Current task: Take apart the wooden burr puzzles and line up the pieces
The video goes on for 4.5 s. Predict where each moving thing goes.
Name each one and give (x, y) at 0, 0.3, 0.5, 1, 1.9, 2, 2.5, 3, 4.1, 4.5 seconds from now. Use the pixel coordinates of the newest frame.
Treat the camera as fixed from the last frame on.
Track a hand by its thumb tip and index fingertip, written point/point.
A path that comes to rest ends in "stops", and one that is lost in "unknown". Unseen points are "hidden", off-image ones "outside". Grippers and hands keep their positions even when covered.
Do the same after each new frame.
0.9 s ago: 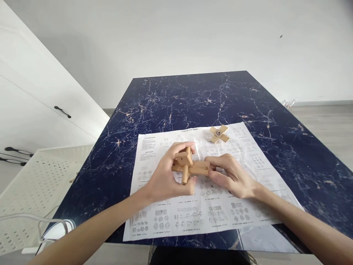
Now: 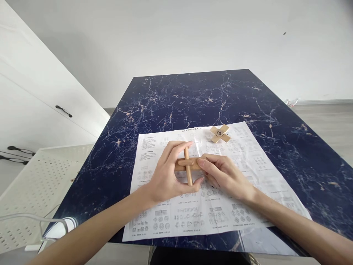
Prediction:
flat notched wooden piece marked 1: (186, 163) (187, 161) (185, 163) (185, 164) (187, 170) (187, 168) (195, 164) (199, 170) (183, 156) (166, 147)
flat slotted wooden piece: (188, 168) (188, 167) (187, 168) (186, 169) (190, 171) (189, 168) (185, 149) (189, 155) (206, 143) (206, 144)
flat C-notched wooden piece: (194, 165) (194, 164) (193, 165) (193, 167) (195, 171) (196, 168) (193, 155) (193, 155) (198, 142) (197, 144)
left hand: (203, 180)/(197, 145) (198, 178)/(195, 144) (198, 179)/(197, 145) (201, 182)/(196, 145) (208, 200)/(206, 165) (208, 200)/(208, 164) (200, 173)/(206, 164) (200, 176)/(205, 167) (185, 153)/(187, 157) (167, 135)/(166, 149)
right hand: (197, 159)/(205, 177) (198, 158)/(206, 176) (197, 160)/(205, 179) (195, 165)/(197, 180) (196, 167)/(193, 182) (197, 164)/(196, 178) (202, 152)/(210, 170) (201, 150)/(205, 161) (213, 139)/(213, 151) (213, 140)/(213, 152)

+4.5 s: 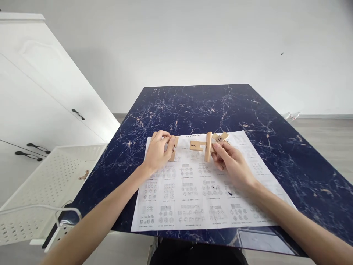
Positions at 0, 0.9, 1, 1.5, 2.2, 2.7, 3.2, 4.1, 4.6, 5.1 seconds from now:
flat notched wooden piece marked 1: (173, 149) (169, 153) (168, 154) (165, 157) stops
flat slotted wooden piece: (208, 147) (203, 165) (201, 166) (171, 174) (153, 158) (153, 160) (155, 162) stops
flat C-notched wooden piece: (201, 146) (196, 173) (194, 176) (195, 174) (181, 158) (175, 157) (175, 161) stops
small notched wooden block: (220, 139) (220, 139) (220, 139) (220, 139) (220, 139) (220, 139) (218, 140) (213, 142) (199, 148) (194, 145)
small notched wooden block: (220, 139) (220, 139) (220, 139) (220, 139) (220, 139) (220, 139) (218, 140) (213, 142) (200, 150) (195, 147)
small notched wooden block: (222, 138) (222, 138) (222, 138) (222, 138) (222, 138) (222, 138) (219, 139) (213, 142) (200, 150) (197, 147)
left hand: (174, 138)/(173, 151) (191, 169)/(188, 135) (199, 184)/(194, 136) (180, 178)/(174, 148) (160, 166)/(157, 141) (156, 157)/(156, 136) (159, 143)/(150, 116) (190, 149)/(194, 119) (196, 154)/(196, 148) (191, 150)/(191, 146)
right hand: (214, 144)/(214, 155) (206, 152)/(207, 161) (203, 152)/(204, 161) (205, 147)/(208, 156) (184, 146)/(185, 144) (177, 149)/(179, 143) (205, 148)/(198, 137) (214, 147)/(209, 140) (203, 153)/(198, 147) (199, 150)/(192, 144)

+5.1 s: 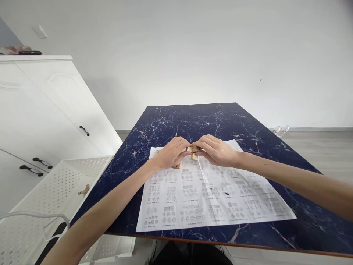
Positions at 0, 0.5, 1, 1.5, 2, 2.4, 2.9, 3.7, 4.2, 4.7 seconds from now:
small notched wooden block: (193, 149) (194, 151) (192, 145) (192, 150) (189, 162) (190, 147) (182, 143) hidden hidden hidden
small notched wooden block: (194, 151) (195, 152) (193, 145) (196, 155) (196, 161) (195, 150) (190, 149) (189, 151) (192, 146) (186, 159)
small notched wooden block: (195, 151) (196, 152) (194, 145) (200, 154) (200, 166) (197, 151) (196, 155) (194, 149) (197, 147) (197, 155)
left hand: (191, 153)/(191, 152) (192, 153)/(191, 153) (191, 148)/(187, 145) (192, 150)/(192, 150) (194, 158)/(193, 163) (194, 146)/(194, 149) (182, 139)/(180, 144) (192, 144)/(186, 151) (186, 141)/(182, 148) (189, 151)/(188, 148)
right hand: (198, 153)/(191, 148) (200, 153)/(193, 152) (196, 143)/(197, 147) (202, 150)/(195, 150) (200, 158)/(195, 158) (192, 157)/(191, 138) (193, 160)/(194, 150) (188, 154)/(188, 143) (192, 151)/(193, 133) (197, 164)/(191, 149)

